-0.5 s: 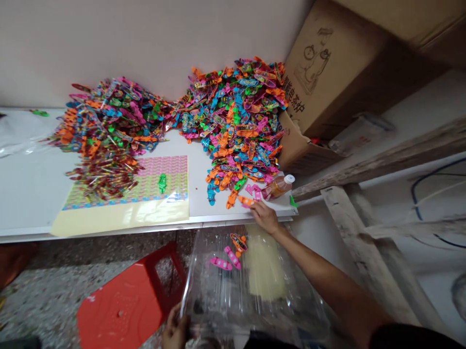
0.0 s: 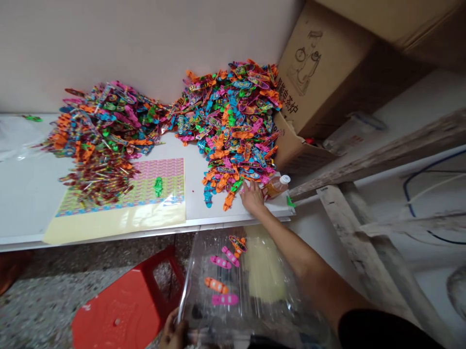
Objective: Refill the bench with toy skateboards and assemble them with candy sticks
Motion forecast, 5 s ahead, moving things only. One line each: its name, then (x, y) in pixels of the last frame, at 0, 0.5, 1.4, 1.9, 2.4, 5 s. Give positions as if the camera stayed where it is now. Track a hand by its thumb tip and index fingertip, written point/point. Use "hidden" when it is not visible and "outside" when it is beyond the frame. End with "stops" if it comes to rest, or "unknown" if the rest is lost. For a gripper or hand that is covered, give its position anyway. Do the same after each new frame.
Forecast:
orange toy skateboard: (216, 285) (214, 275) (212, 258) (214, 257) (214, 257) hidden
orange toy skateboard: (229, 201) (229, 201) (232, 204) (253, 193) (253, 193) hidden
blue toy skateboard: (208, 196) (208, 196) (208, 196) (208, 197) (237, 194) (238, 197)
pink toy skateboard: (221, 262) (220, 259) (218, 254) (220, 252) (219, 252) hidden
pink toy skateboard: (225, 300) (224, 292) (221, 279) (223, 279) (222, 278) hidden
pink toy skateboard: (254, 186) (249, 214) (238, 274) (240, 273) (239, 272) hidden
right hand: (241, 193)/(244, 185) (229, 228)/(228, 217) (230, 223)/(228, 210) (206, 219)/(205, 206) (233, 204)/(234, 202) (239, 184)/(240, 182)

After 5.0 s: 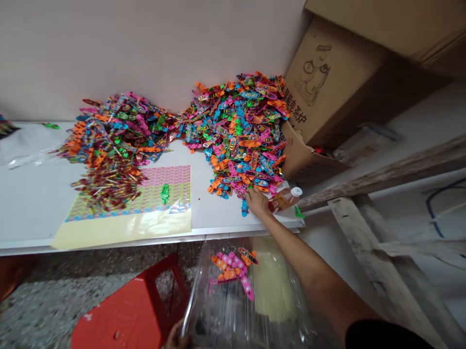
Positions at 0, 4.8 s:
right hand: (246, 193)/(247, 191) outside

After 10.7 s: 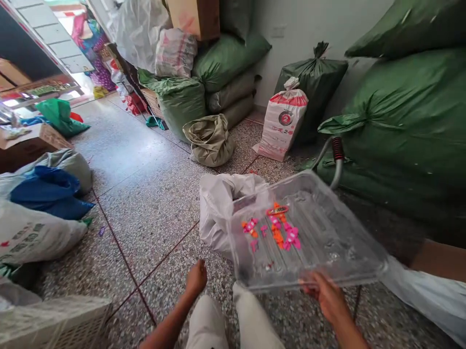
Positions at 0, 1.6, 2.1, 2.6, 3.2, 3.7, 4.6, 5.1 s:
clear plastic tray: (302, 233) hidden hidden hidden (244, 181) (255, 182) (250, 191) (246, 198)
white woven sack of toy skateboards: (226, 211) hidden (230, 197) (234, 195) (231, 186) (227, 195) (229, 197) (233, 198)

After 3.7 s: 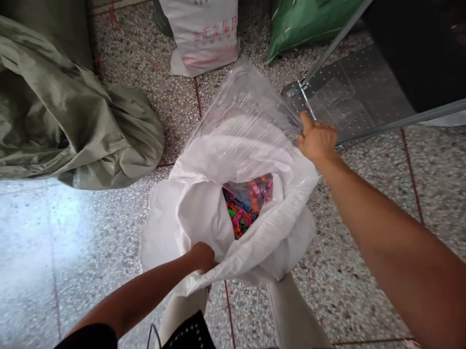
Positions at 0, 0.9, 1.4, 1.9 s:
clear plastic tray: (244, 141) (254, 163) (256, 180) (247, 175)
white woven sack of toy skateboards: (232, 208) (235, 205) (252, 210) (245, 202)
left hand: (220, 265)/(211, 261) (194, 209)/(191, 207) (181, 162)/(191, 162) (200, 186)/(190, 176)
right hand: (296, 132)/(308, 117) (277, 214)/(262, 202) (294, 226)/(289, 225) (280, 207)/(274, 197)

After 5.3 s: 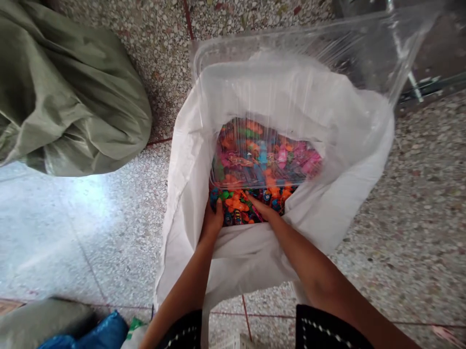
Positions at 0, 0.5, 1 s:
handful of colorful toy skateboards: (233, 204) (229, 203) (241, 227)
left hand: (221, 196)/(210, 187) (216, 192)/(207, 187) (227, 214)/(218, 202)
right hand: (244, 190)/(236, 192) (233, 190)/(229, 190) (234, 212)/(230, 202)

